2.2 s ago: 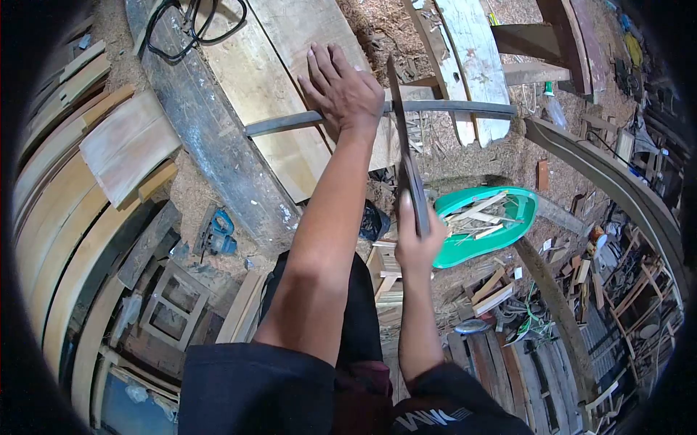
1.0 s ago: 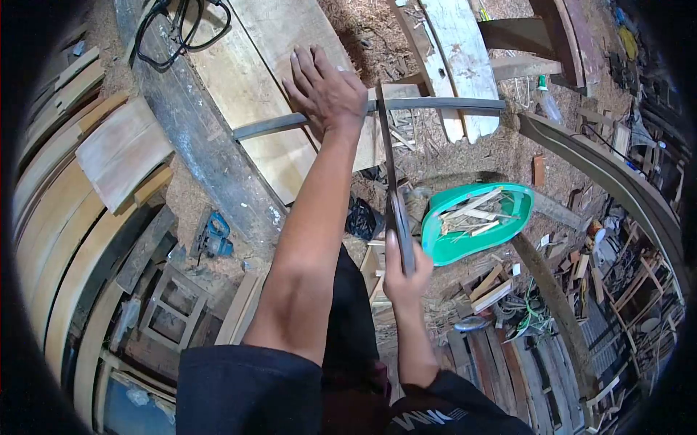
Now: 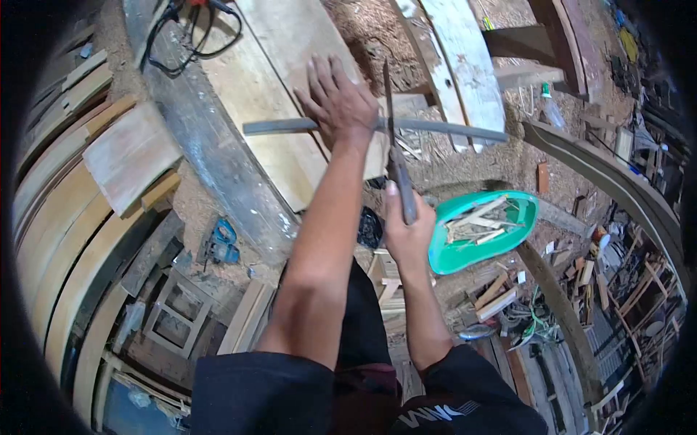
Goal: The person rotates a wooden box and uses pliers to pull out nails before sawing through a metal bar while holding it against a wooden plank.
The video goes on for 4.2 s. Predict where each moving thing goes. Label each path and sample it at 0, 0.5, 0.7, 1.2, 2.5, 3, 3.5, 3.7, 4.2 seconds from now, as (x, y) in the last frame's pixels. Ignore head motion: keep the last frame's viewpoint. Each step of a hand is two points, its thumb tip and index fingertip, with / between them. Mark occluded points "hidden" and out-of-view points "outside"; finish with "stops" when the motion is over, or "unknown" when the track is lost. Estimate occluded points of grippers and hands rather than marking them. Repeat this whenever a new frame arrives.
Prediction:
hand saw: (394, 152) (401, 158) (397, 162) (384, 179) (384, 197) (378, 222) (383, 220) (398, 216) (430, 247)
left hand: (360, 84)/(332, 57) (360, 82)/(337, 59) (363, 83)/(339, 59) (351, 86)/(314, 68) (354, 84)/(316, 65) (354, 83)/(318, 63) (356, 80)/(321, 61) stops
right hand: (392, 186)/(391, 206) (421, 193)/(412, 207) (391, 195)/(390, 211) (370, 206)/(371, 220) (377, 235)/(377, 240) (365, 258)/(366, 268) (375, 256)/(378, 269) (392, 254)/(390, 265) (399, 296)/(398, 299)

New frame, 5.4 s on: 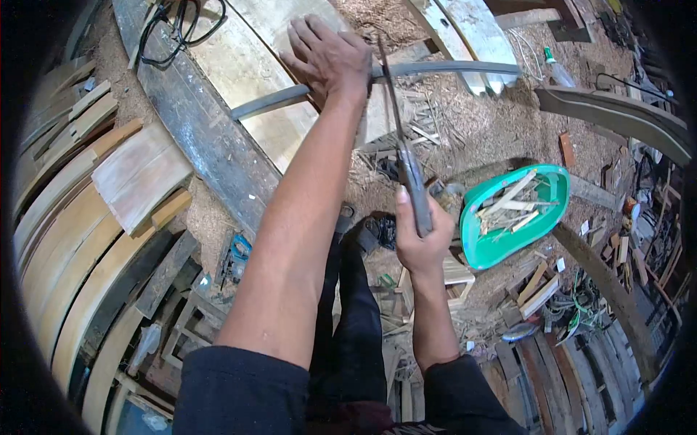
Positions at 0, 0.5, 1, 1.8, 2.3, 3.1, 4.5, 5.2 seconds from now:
hand saw: (402, 147) (398, 105) (386, 58) (404, 105) (419, 87) (407, 122) (405, 174) outside
gray metal bar: (376, 72) (373, 60) (373, 56) (373, 58) (373, 58) (373, 60) (295, 86) (150, 328)
left hand: (344, 36)/(307, 21) (330, 19)/(295, 9) (333, 20)/(297, 10) (332, 20)/(298, 9) (332, 19)/(298, 9) (337, 22)/(302, 11) (348, 23)/(318, 9) (69, 280)/(120, 266)
right hand: (399, 194)/(403, 211) (399, 155)/(405, 178) (392, 100)/(395, 120) (407, 145)/(409, 177) (423, 139)/(421, 171) (411, 176)/(420, 204) (394, 226)/(391, 248) outside

